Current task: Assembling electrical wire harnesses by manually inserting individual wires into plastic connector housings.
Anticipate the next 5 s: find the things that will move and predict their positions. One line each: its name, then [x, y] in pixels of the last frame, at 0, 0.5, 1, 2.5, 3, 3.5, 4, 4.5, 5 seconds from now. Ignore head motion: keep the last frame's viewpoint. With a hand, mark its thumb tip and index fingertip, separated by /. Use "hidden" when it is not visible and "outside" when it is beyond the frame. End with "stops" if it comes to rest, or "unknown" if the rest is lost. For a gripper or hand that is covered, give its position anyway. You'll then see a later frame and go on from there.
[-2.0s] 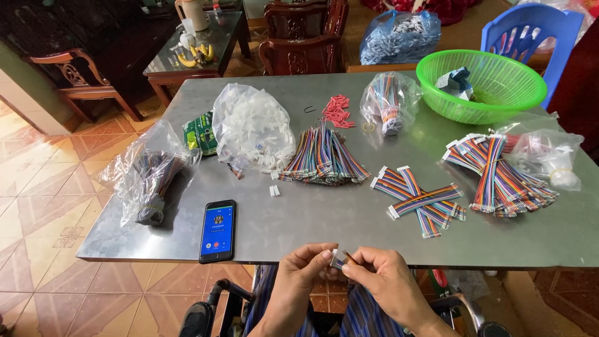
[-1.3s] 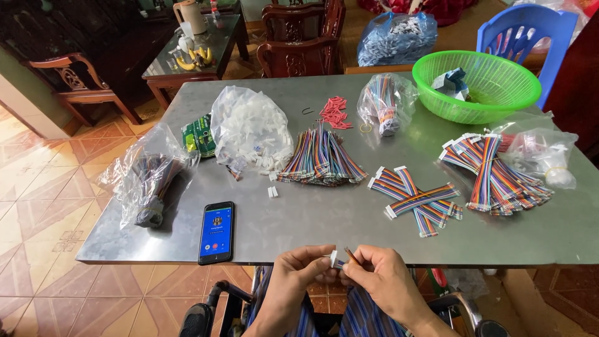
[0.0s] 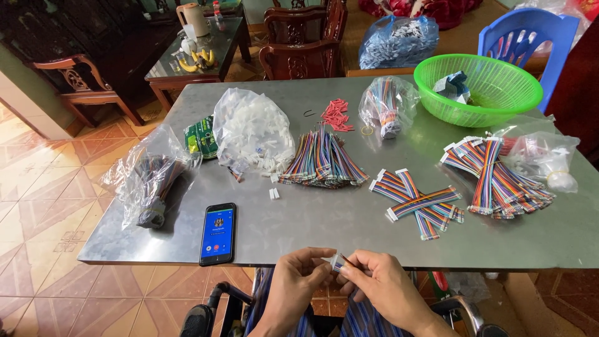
rainbow ribbon cable with white connectors: [342, 266] [342, 264] [342, 260] [342, 260] [342, 263] [341, 261] [368, 267] [338, 258] [349, 282]
left hand: [330, 264]/[337, 254] [331, 255]/[335, 269] [331, 251]/[327, 271] [333, 255]/[335, 271] [333, 256]/[330, 273] [333, 251]/[331, 268] [367, 297]/[362, 280] [352, 290]/[347, 297] unknown
right hand: [341, 267]/[339, 282] [337, 269]/[336, 279] [335, 264]/[333, 276] [338, 263]/[337, 275] [337, 266]/[333, 276] [336, 266]/[337, 277] [360, 240]/[356, 245] [341, 279]/[340, 285] [351, 255]/[350, 262]

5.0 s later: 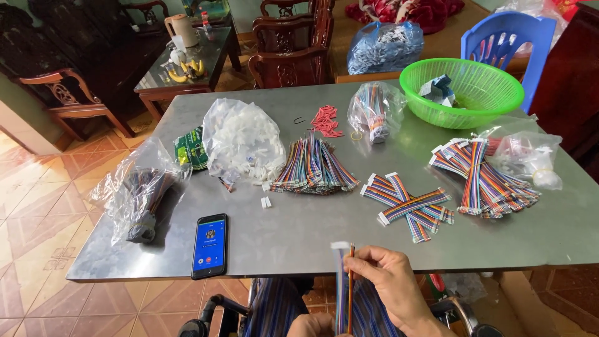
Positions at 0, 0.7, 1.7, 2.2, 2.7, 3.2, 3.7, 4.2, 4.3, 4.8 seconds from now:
rainbow ribbon cable with white connectors: [343, 288] [336, 307] [338, 306] [346, 307] [351, 302] [353, 302] [349, 296] [348, 296] [346, 303] [333, 315]
right hand: [345, 261]/[344, 268] [333, 286]/[336, 294] [339, 280]/[337, 288] [340, 279]/[340, 288] [346, 276]/[349, 288] [344, 275]/[341, 287] [341, 275]/[340, 286] [339, 277]/[338, 288] [336, 279]/[335, 291] [332, 295]/[335, 305]

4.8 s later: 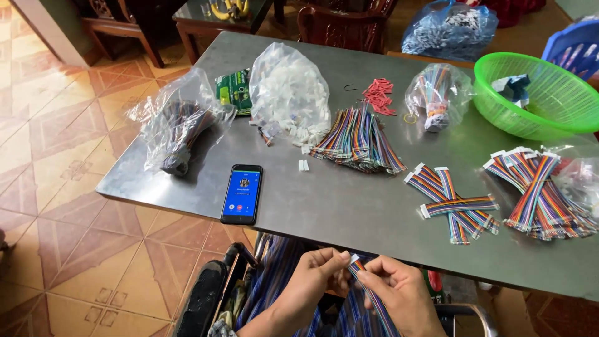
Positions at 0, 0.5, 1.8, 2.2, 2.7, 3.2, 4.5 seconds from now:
rainbow ribbon cable with white connectors: [372, 295] [367, 296] [370, 291] [393, 276] [494, 206] stops
split rainbow ribbon cable: hidden hidden hidden hidden hidden [394, 153] [373, 220]
left hand: [350, 252]/[342, 274] [343, 248]/[352, 270] [341, 252]/[353, 272] [348, 254]/[355, 266] [362, 185]/[353, 146] [331, 153]/[315, 134] [362, 242]/[358, 251]
right hand: [360, 273]/[361, 283] [362, 273]/[367, 288] [353, 274]/[363, 289] [375, 251]/[379, 263] [398, 155]/[394, 147] [406, 164]/[401, 158] [364, 240]/[368, 250]

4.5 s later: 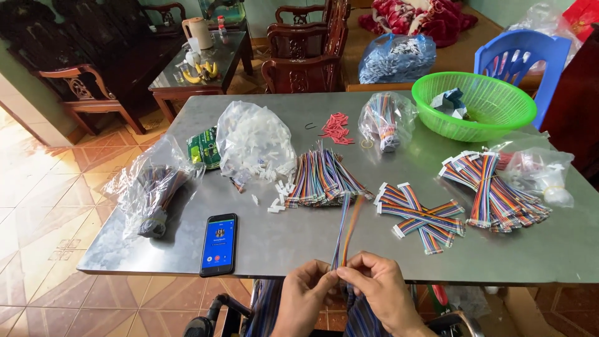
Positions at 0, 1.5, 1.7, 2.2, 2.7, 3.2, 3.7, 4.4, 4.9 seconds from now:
split rainbow ribbon cable: [343, 248] [352, 292] [342, 300] [355, 305] [367, 277] [369, 278] [365, 288] [355, 277] [355, 274]
small white connector housing: hidden hidden hidden hidden [274, 209] [297, 232] [323, 258] [334, 268] [336, 271]
right hand: [338, 269]/[343, 278] [345, 265]/[349, 272] [329, 280]/[339, 295] [335, 285]/[338, 293] [347, 254]/[348, 263] [347, 251]/[353, 263] [345, 261]/[349, 272] [339, 270]/[341, 283] [341, 272]/[348, 286]

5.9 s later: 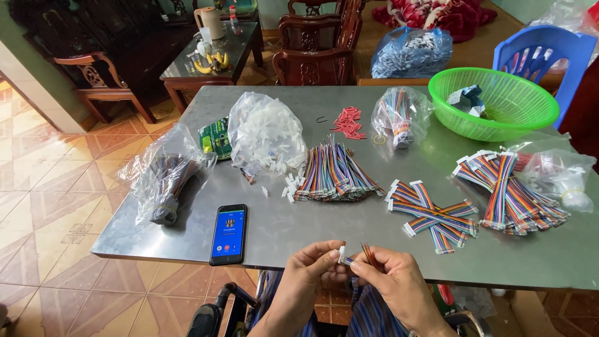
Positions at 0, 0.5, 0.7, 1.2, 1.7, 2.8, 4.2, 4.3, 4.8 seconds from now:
small white connector housing: [342, 254] [342, 253] [343, 256] [346, 258] [346, 256] [345, 254] [348, 254] [350, 257] [343, 207]
left hand: [339, 252]/[344, 245] [340, 252]/[344, 246] [341, 254]/[345, 247] [343, 261]/[348, 249] [344, 259]/[348, 250] [339, 256]/[347, 250] [345, 259]/[340, 274] [345, 260]/[343, 271] [362, 294]/[360, 300]
right hand: [352, 263]/[352, 275] [351, 263]/[353, 276] [353, 265]/[357, 278] [356, 263]/[364, 279] [354, 261]/[351, 274] [350, 266]/[349, 271] [347, 268]/[346, 279] [350, 264]/[350, 274] [353, 280]/[348, 278]

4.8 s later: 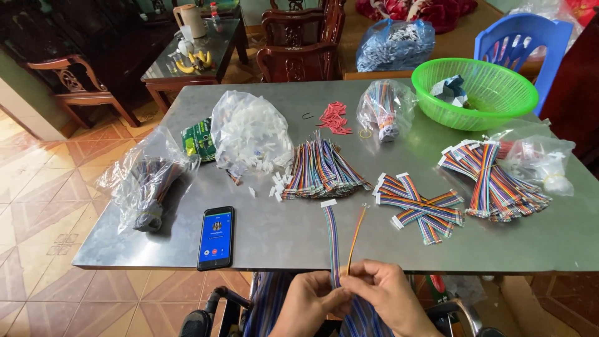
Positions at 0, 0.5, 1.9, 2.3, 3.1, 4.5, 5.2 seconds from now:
split rainbow ribbon cable: [337, 255] [347, 271] [358, 297] [360, 296] [362, 292] [355, 281] [351, 281]
small white connector housing: [328, 203] [347, 222] [331, 264] [336, 263] [341, 258] [339, 260] [335, 264]
left hand: [351, 289]/[349, 295] [356, 312]/[352, 314] [331, 263]/[336, 259] [332, 259]/[338, 255] [341, 263]/[341, 254] [339, 264]/[339, 258] [333, 262]/[338, 261]
right hand: [342, 275]/[336, 274] [356, 252]/[354, 256] [352, 260]/[348, 268] [349, 264]/[347, 272] [354, 262]/[355, 271] [347, 265]/[350, 277] [340, 273]/[339, 284]

